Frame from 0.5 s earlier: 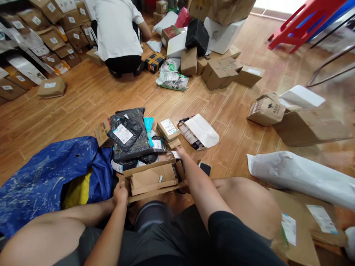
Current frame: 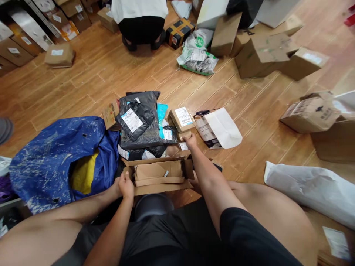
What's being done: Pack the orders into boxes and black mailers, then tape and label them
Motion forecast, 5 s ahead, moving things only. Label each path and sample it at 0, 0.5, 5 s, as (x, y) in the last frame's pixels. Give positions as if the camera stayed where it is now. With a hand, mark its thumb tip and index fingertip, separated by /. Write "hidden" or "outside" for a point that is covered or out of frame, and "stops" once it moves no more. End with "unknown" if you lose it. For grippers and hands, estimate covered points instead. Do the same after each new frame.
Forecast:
left hand: (126, 172)/(126, 170) (142, 170)/(138, 165) (173, 183)/(177, 167)

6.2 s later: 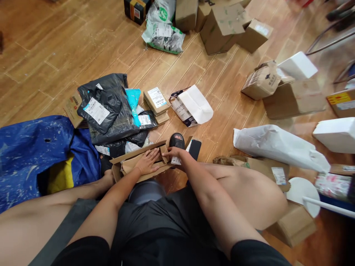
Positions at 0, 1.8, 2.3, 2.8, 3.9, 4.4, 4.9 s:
small white shipping label: (176, 160) (170, 163) (172, 162) (178, 159) hidden (170, 163) (168, 163)
left hand: (159, 167)/(160, 153) (153, 167)/(151, 151) (141, 165)/(142, 152) (140, 165)/(141, 151) (142, 160)/(145, 152) (149, 155)/(150, 149) (149, 154)/(153, 147)
right hand: (161, 154)/(163, 154) (160, 154)/(164, 152) (160, 155)/(164, 155) (168, 150)/(170, 147) unknown

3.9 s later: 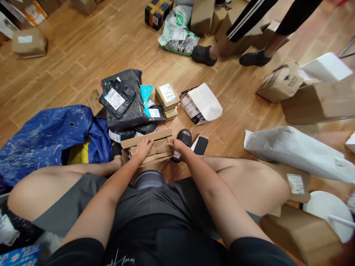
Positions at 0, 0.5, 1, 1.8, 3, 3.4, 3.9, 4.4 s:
brown shoebox with hinged lid: (151, 150) (150, 150) (149, 147) (150, 149) (148, 147) (146, 146) (149, 149) (179, 167)
long cardboard shipping box: (149, 150) (147, 148) (147, 147) (148, 149) (144, 163) stops
pair of white sneakers: hidden hidden hidden hidden (148, 144) (146, 140) (146, 137) (167, 145)
white tissue paper sheet: hidden hidden hidden hidden hidden hidden (130, 137) (153, 143)
small white shipping label: hidden (175, 155) (173, 155) (181, 152) (173, 154) (180, 153) (189, 152) (250, 157)
left hand: (149, 149)/(153, 142) (156, 146)/(157, 141) (156, 145)/(161, 139) (150, 151)/(154, 146) (140, 138)/(144, 134) (132, 129)/(135, 125) (121, 119)/(124, 119) (147, 128)/(150, 129)

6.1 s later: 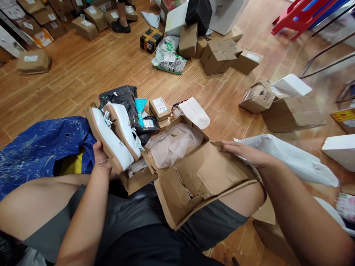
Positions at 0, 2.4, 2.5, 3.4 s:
brown shoebox with hinged lid: (191, 163) (199, 132) (198, 133) (193, 129)
pair of white sneakers: (115, 136) (150, 155) (150, 156) (146, 158)
white tissue paper sheet: (174, 144) (195, 113) (195, 114) (189, 109)
small white shipping label: hidden (255, 152) (253, 152) (247, 142)
left hand: (97, 141)/(109, 129) (153, 161)/(150, 150) (153, 162)/(150, 150) (153, 151)/(149, 156)
right hand: (217, 149)/(212, 152) (237, 134)/(233, 135) (236, 133)/(233, 134) (227, 121)/(224, 124)

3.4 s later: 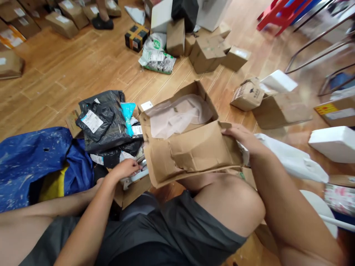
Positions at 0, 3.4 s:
brown shoebox with hinged lid: (186, 133) (212, 150)
white tissue paper sheet: (179, 116) (146, 165)
small white shipping label: (244, 154) (167, 174)
left hand: (143, 163)/(139, 168) (133, 181)/(129, 178)
right hand: (221, 130)/(218, 133) (164, 164)/(168, 163)

